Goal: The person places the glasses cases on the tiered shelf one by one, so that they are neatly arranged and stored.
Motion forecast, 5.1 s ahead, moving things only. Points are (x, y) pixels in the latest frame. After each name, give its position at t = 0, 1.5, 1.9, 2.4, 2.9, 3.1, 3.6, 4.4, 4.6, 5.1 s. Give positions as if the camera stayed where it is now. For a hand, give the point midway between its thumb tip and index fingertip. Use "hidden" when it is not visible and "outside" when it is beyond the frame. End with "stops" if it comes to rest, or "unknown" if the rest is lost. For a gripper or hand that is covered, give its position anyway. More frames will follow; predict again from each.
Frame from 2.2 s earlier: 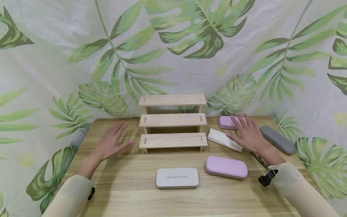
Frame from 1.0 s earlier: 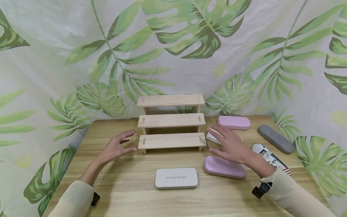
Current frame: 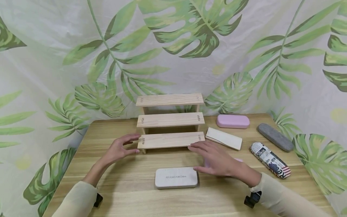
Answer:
white hard glasses case with printed text: (176, 177) (175, 178) (175, 178) (175, 178) (175, 178) (175, 178) (176, 175) (174, 164) (173, 159) (172, 148)
right hand: (184, 157) (169, 176) (168, 177) (168, 178) (168, 177) (168, 177) (169, 174) (169, 163) (168, 159) (166, 148)

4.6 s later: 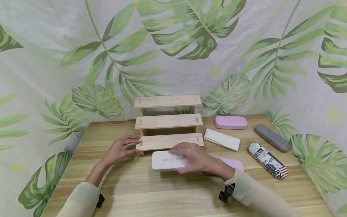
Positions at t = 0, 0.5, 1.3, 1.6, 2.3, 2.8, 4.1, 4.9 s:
white hard glasses case with printed text: (172, 160) (170, 149) (166, 136) (164, 132) (160, 121) (156, 113) (151, 100) (150, 100)
right hand: (166, 160) (165, 150) (161, 136) (160, 132) (155, 121) (153, 113) (146, 102) (145, 100)

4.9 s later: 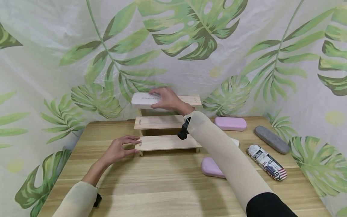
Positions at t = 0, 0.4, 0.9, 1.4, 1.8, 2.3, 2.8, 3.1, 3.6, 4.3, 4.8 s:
right hand: (144, 100) (143, 100) (143, 100) (142, 99) (141, 99) (140, 99) (140, 98) (142, 97) (146, 99) (152, 108) (160, 116)

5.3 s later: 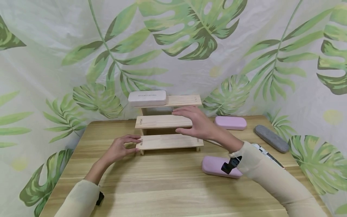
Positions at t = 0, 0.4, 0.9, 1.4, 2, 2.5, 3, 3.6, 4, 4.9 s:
right hand: (168, 121) (175, 130) (186, 138) (194, 145) (201, 153) (207, 159) (212, 164) stops

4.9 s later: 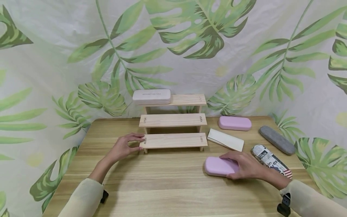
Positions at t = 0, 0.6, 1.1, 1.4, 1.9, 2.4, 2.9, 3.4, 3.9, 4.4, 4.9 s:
pink glasses case: (226, 167) (223, 163) (219, 152) (218, 146) (215, 138) (213, 128) (210, 119) (206, 111) (202, 104) (199, 99) (195, 98)
right hand: (217, 165) (214, 161) (212, 151) (211, 145) (209, 137) (206, 127) (204, 119) (200, 111) (196, 104) (192, 100) (188, 98)

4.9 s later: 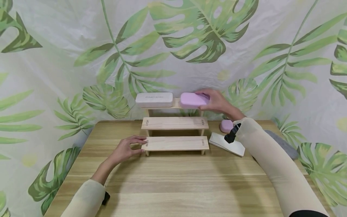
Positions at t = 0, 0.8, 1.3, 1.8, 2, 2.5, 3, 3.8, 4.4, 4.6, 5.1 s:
right hand: (190, 101) (188, 99) (186, 99) (185, 99) (186, 99) (189, 98) (195, 102) (208, 113) (214, 125) (214, 130) (215, 135)

